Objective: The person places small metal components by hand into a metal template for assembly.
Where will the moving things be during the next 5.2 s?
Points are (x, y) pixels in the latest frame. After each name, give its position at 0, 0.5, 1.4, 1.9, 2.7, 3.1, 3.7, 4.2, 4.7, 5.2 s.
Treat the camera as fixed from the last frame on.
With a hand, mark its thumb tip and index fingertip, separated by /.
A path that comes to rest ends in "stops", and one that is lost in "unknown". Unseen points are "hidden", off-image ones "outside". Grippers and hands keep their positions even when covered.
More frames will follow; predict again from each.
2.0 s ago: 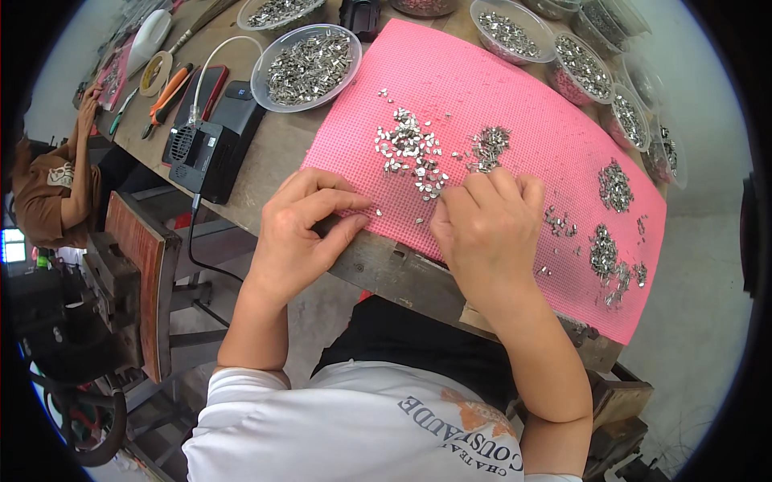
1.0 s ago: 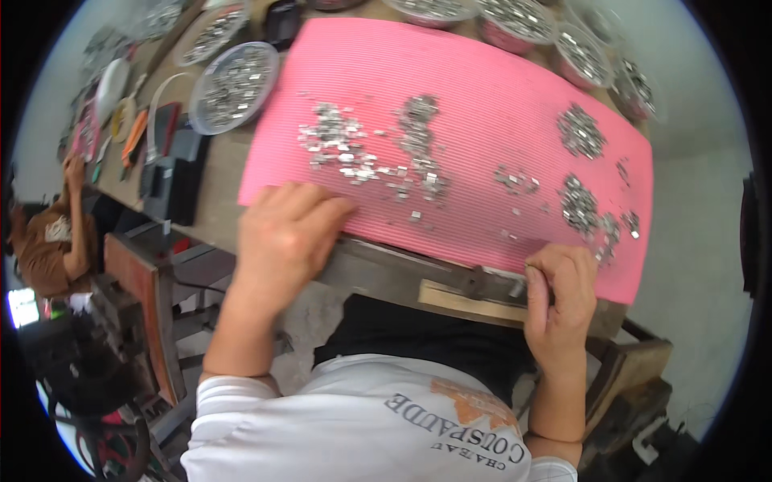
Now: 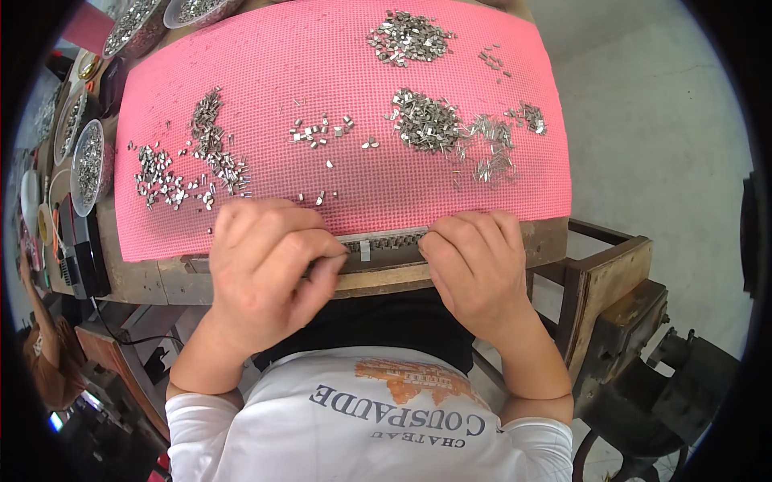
left hand: (322, 252)/(327, 246) (387, 258)/(397, 246) (380, 259)/(392, 244) (379, 261)/(389, 243) (374, 253)/(384, 243) (371, 254)/(386, 240) (385, 251)/(405, 227) (401, 249)/(410, 227) (394, 256)/(410, 226) (283, 255)/(279, 228)
right hand: (429, 257)/(427, 240) (433, 254)/(434, 239) (437, 249)/(442, 237) (433, 250)/(438, 234) (432, 252)/(433, 234) (431, 256)/(431, 227) (437, 253)/(439, 231) (441, 255)/(441, 234) (468, 297)/(467, 289) (486, 394)/(466, 384)

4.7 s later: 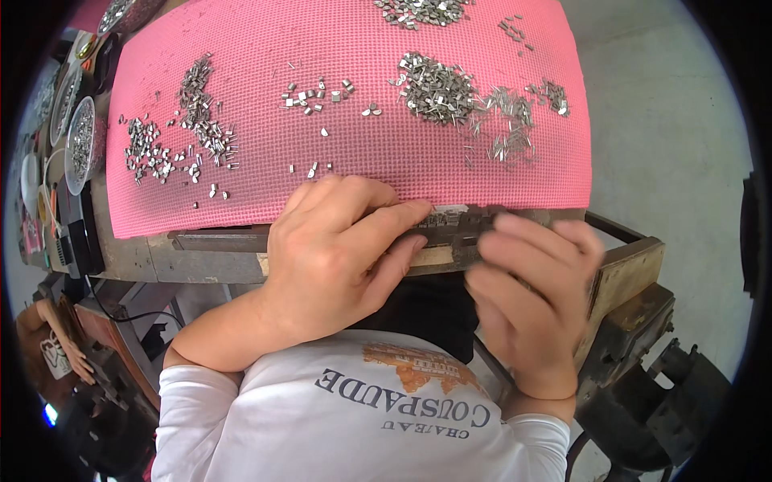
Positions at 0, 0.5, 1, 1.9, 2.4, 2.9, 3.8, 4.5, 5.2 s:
hinged metal assembly template: (442, 225) (442, 225) (384, 230) (386, 236) (387, 228) (367, 233) stops
left hand: (396, 238)/(416, 206) (275, 233)/(270, 204) (285, 247)/(273, 206) (287, 267)/(291, 258) (286, 231)/(281, 193) (287, 183)/(315, 150) (299, 130)/(300, 118) (292, 168)/(298, 146) (288, 163)/(286, 145)
right hand: (475, 289)/(476, 281) (487, 406)/(467, 399) (486, 263)/(492, 224) (464, 250)/(472, 213) (466, 236)/(465, 183) (368, 166)/(340, 112) (388, 167)/(379, 150) (339, 162)/(338, 154) (330, 174)/(322, 157)

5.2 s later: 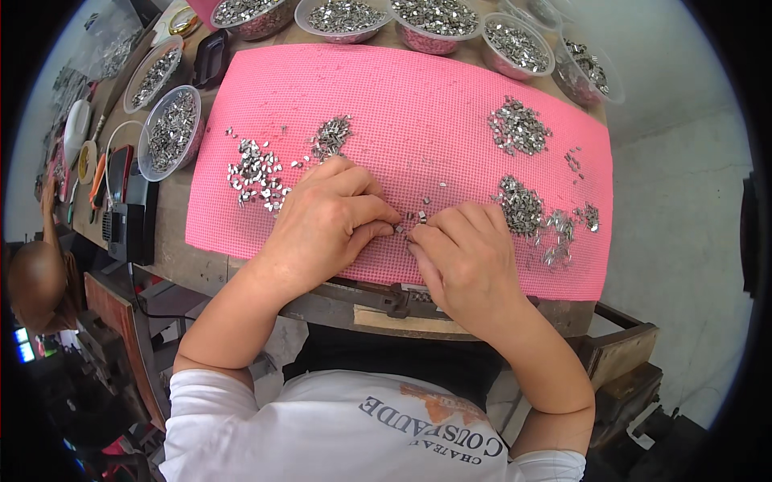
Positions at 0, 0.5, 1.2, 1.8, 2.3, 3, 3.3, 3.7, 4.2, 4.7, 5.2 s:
left hand: (383, 232)/(387, 218) (382, 232)/(385, 229) (423, 302)/(438, 298) (422, 304)/(435, 294) (417, 308)/(433, 297) (379, 214)/(390, 199) (392, 220)/(396, 214) (392, 220)/(401, 216) (382, 241)/(386, 231) (385, 249)/(392, 238) (384, 251)/(393, 240)
right hand: (417, 250)/(417, 237) (427, 240)/(426, 232) (461, 310)/(463, 295) (467, 307)/(470, 295) (453, 308)/(453, 293) (450, 303)/(450, 294) (453, 307)/(454, 296) (475, 283)/(481, 273) (443, 216)/(445, 210) (448, 211)/(452, 204) (456, 220)/(463, 212)

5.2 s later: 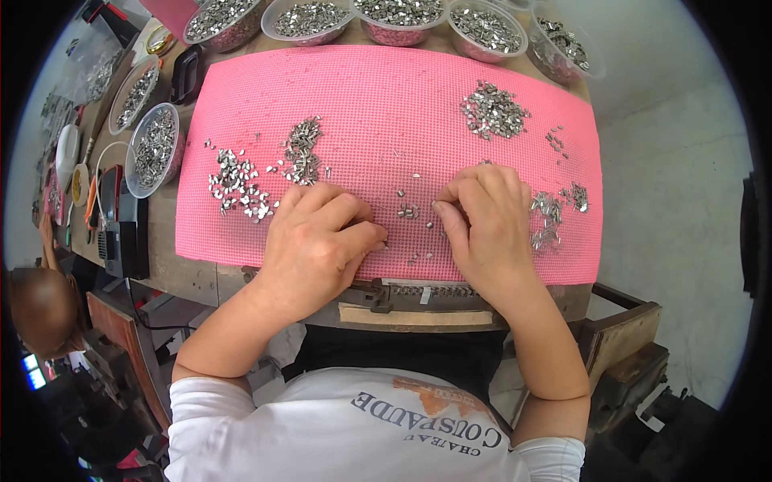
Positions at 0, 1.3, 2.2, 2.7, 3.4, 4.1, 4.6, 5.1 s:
hinged metal assembly template: (438, 298) (438, 298) (438, 298) (438, 298) (438, 298) (430, 294) (417, 287) (423, 290)
left hand: (368, 247)/(375, 235) (410, 290)/(419, 281) (430, 305)/(444, 282) (398, 294)/(413, 275) (397, 290)/(420, 276) (307, 292)/(309, 272) (260, 283)/(239, 246) (250, 327)/(197, 331)
right hand: (439, 210)/(445, 201) (481, 290)/(483, 285) (472, 296)/(474, 289) (463, 294)/(471, 290) (462, 294)/(460, 283) (446, 221)/(445, 213) (493, 295)/(494, 288) (478, 288)/(482, 285)

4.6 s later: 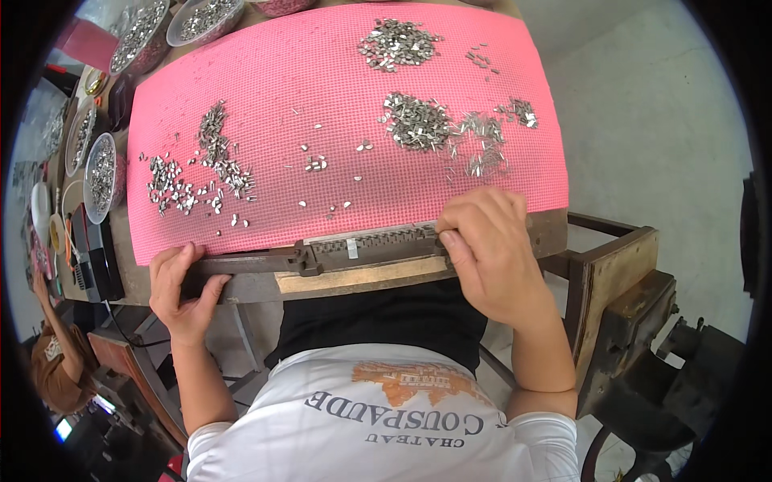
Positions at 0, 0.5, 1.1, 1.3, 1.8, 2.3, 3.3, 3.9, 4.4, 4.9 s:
hinged metal assembly template: (374, 247) (367, 246) (409, 235) (399, 236) (404, 237) (410, 240) (367, 248) (364, 247) (403, 242) (399, 256)
left hand: (221, 275)/(190, 243) (210, 318)/(148, 324) (389, 253)/(411, 217) (384, 259)/(394, 229) (383, 259)/(396, 230) (388, 257)/(398, 232) (364, 316)/(351, 310) (377, 317)/(364, 304) (376, 262)/(391, 233) (374, 275)/(386, 263)
right hand: (448, 238)/(445, 230) (430, 234)/(431, 229) (467, 251)/(469, 208) (466, 257)/(471, 210) (457, 243)/(464, 221) (456, 247)/(463, 227) (423, 241)/(425, 234) (427, 239)/(431, 240) (464, 256)/(472, 216) (450, 286)/(453, 275)

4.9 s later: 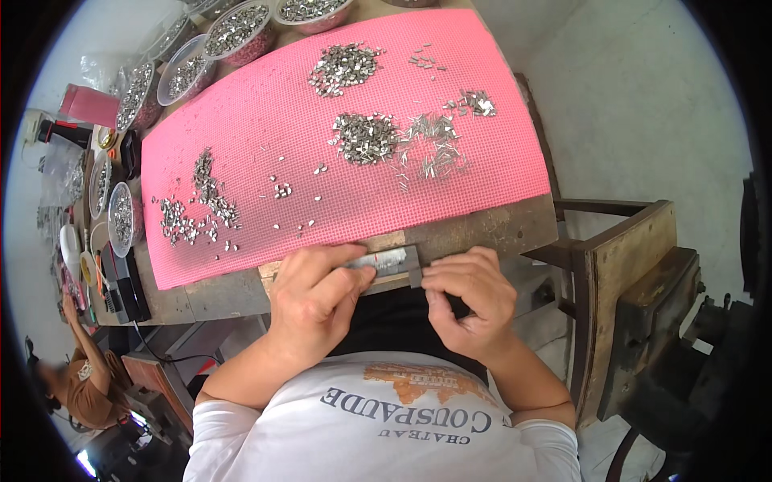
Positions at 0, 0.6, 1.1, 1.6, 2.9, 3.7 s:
hinged metal assembly template: (380, 264) (353, 263) (353, 263) (353, 263) (353, 263) (388, 253)
left hand: (357, 284)/(362, 271) (316, 221)/(315, 197) (334, 152)/(328, 147) (326, 144)/(324, 135) (351, 207)/(351, 199) (368, 261)/(369, 252)
right hand: (432, 290)/(425, 278) (468, 148)/(467, 134) (474, 143)/(475, 134) (483, 146)/(491, 141) (432, 258)/(420, 237) (408, 254)/(400, 246)

